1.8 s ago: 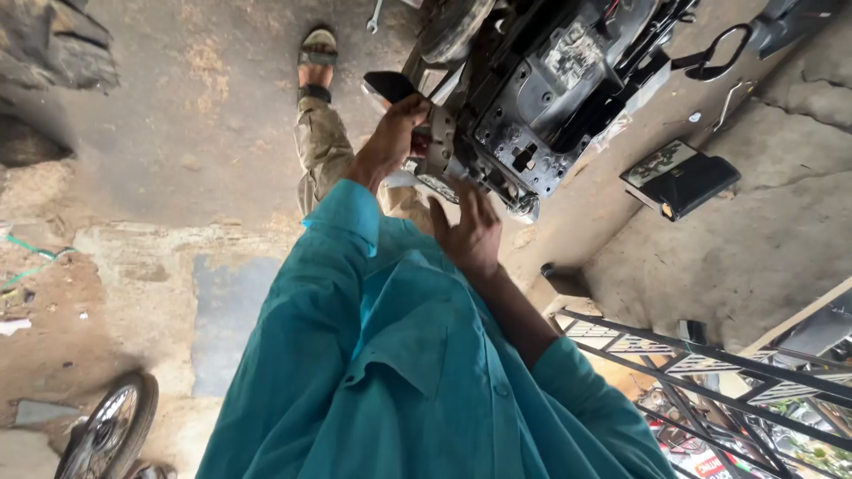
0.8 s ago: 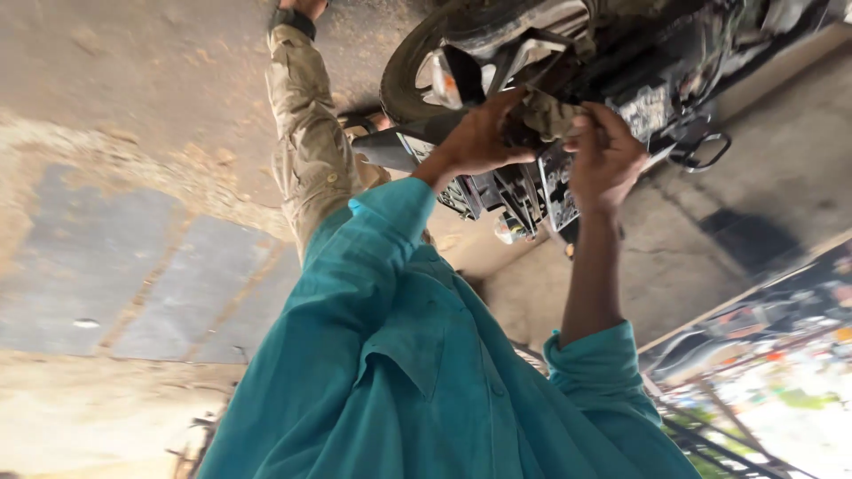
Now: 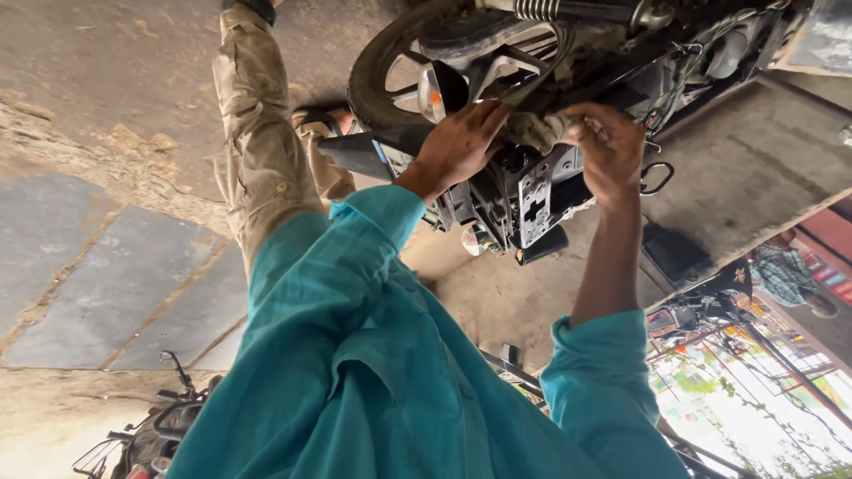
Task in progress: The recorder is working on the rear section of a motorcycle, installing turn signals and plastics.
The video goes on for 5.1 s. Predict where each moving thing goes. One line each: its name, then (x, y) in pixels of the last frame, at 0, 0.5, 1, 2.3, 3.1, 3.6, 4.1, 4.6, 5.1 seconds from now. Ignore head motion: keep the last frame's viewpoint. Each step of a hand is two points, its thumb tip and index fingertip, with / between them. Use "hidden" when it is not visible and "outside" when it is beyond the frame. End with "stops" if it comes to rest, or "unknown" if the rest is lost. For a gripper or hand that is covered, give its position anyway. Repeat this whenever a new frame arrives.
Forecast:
grey metal latch bracket: (538, 130) (537, 125) (536, 114) (537, 129) (554, 126) (554, 121) (543, 119) (534, 124) (537, 123)
left hand: (497, 152)/(505, 104) (493, 138)/(502, 111) (504, 134)/(502, 97) (512, 131)/(504, 108) (511, 155)/(533, 110) (511, 153)/(534, 117) (515, 130)/(516, 92) (508, 147)/(522, 87) (522, 126)/(510, 98)
right hand: (567, 122)/(564, 115) (568, 117)/(569, 105) (565, 101)/(568, 91) (563, 131)/(573, 119) (540, 147)/(580, 104) (541, 148)/(583, 100) (543, 135)/(580, 98) (544, 139)/(571, 110) (543, 143)/(567, 118)

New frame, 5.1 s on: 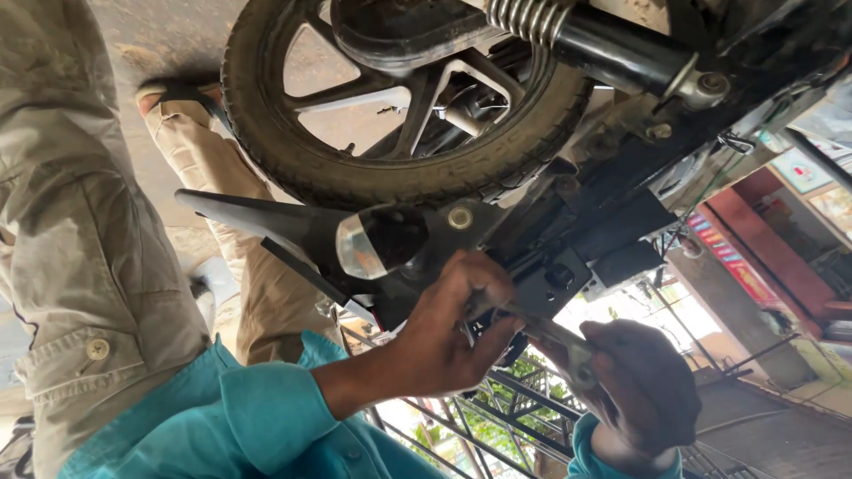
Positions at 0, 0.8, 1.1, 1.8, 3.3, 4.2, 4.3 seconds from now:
grey metal latch bracket: (546, 333) (540, 311) (544, 307) (559, 304) (532, 321) (532, 311) (533, 297)
left hand: (518, 323)/(505, 289) (497, 313)/(501, 277) (497, 308)/(506, 264) (468, 304)/(507, 278) (457, 299)/(488, 284) (481, 302)/(492, 284) (481, 295)/(490, 278)
right hand: (546, 341)/(600, 351) (550, 315)/(604, 317) (555, 307)/(615, 306) (549, 304)/(625, 295) (536, 334)/(582, 332) (550, 336)/(598, 310) (553, 322)/(590, 290)

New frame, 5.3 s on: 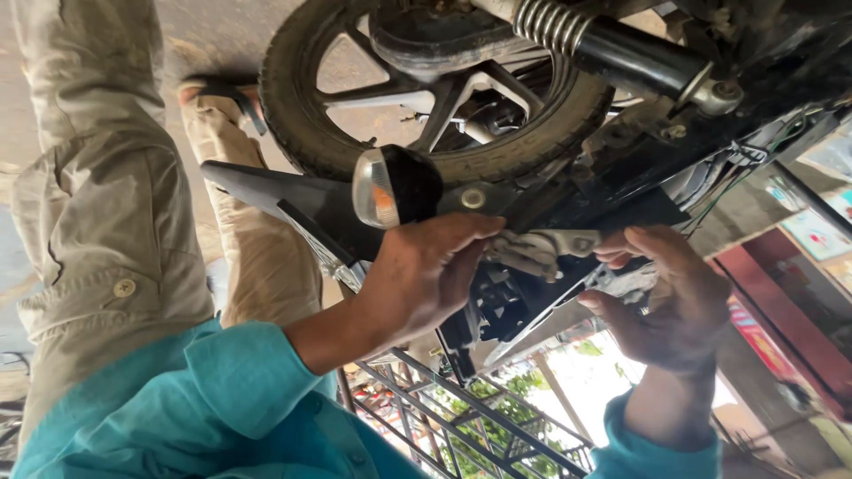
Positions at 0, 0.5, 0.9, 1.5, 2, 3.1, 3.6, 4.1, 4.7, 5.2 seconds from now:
grey metal latch bracket: (535, 250) (505, 225) (464, 263) (451, 305) (451, 271) hidden hidden hidden (429, 287) (450, 279)
left hand: (489, 238)/(499, 228) (466, 244)/(478, 218) (451, 248)/(460, 231) (434, 280)/(484, 252) (437, 246)/(484, 236) unknown
right hand: (574, 297)/(628, 232) (565, 420)/(583, 375) (510, 401)/(540, 384) (452, 398)/(484, 393) (459, 359)/(476, 351) (442, 345)/(469, 345) (439, 331)/(463, 336) (437, 327)/(454, 337) (446, 383)/(475, 390) (424, 285)/(419, 261)

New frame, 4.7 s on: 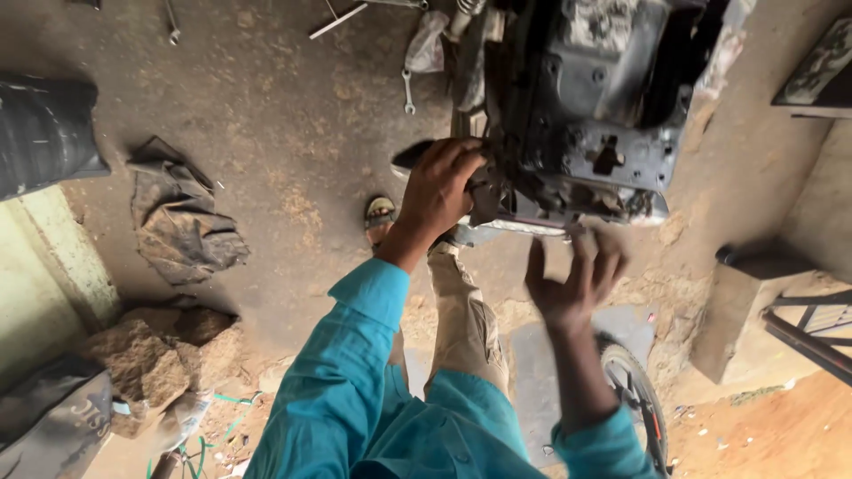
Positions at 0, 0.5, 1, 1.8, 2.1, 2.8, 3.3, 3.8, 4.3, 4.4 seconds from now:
grey metal latch bracket: (486, 193) (483, 179) (479, 175) (480, 176) (481, 182) (491, 162) (495, 162) (487, 189) (484, 169) (475, 191)
left hand: (466, 181)/(482, 158) (465, 165)/(490, 139) outside outside outside outside outside outside/(324, 15) (447, 158)/(440, 154) (461, 181)/(451, 170)
right hand: (536, 231)/(566, 220) (478, 195)/(479, 187) (481, 196)/(480, 196) (478, 190)/(475, 193) (490, 198)/(490, 201) (497, 179)/(498, 179) (504, 180)/(500, 185) (493, 211)/(490, 214) (472, 187)/(479, 180) (475, 195)/(486, 186)

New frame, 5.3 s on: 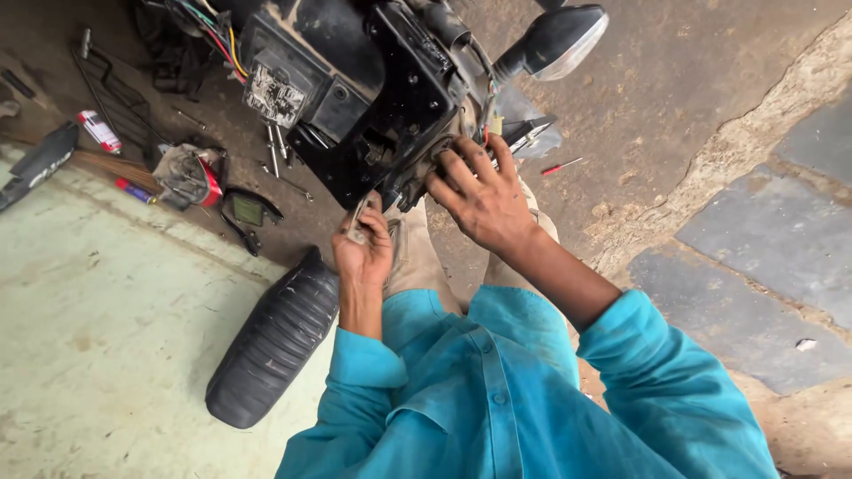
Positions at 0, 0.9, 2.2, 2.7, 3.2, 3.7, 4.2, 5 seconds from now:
grey metal latch bracket: (362, 220) (382, 215) hidden hidden hidden hidden hidden hidden
left hand: (356, 206)/(366, 196) (377, 201)/(390, 202) (360, 183)/(362, 174) (361, 214)/(377, 214) (385, 217)/(389, 193) (397, 212)/(396, 182) (401, 206)/(403, 181) (379, 223)/(387, 196)
right hand: (446, 191)/(429, 173) (395, 213)/(404, 183) (420, 160)/(430, 155) (439, 137)/(444, 133) (437, 133)/(440, 125) (433, 129)/(435, 117) (452, 152)/(455, 135) (375, 223)/(363, 207)

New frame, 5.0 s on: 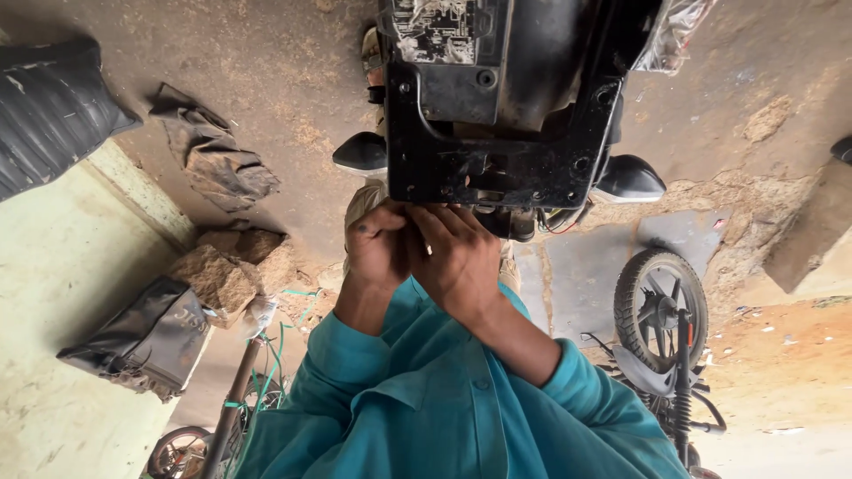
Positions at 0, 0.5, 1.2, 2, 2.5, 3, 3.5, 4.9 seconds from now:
left hand: (395, 215)/(425, 194) (409, 187)/(437, 187) (373, 206)/(430, 177) (364, 207)/(411, 174) (367, 208)/(404, 192) (356, 209)/(398, 191) (361, 210)/(395, 188) (369, 209)/(408, 178)
right hand: (410, 227)/(411, 203) (529, 246)/(532, 238) (476, 220)/(485, 215) (438, 198)/(435, 188) (441, 204)/(430, 191) (440, 202)/(445, 187) (482, 240)/(484, 216) (557, 217)/(556, 200)

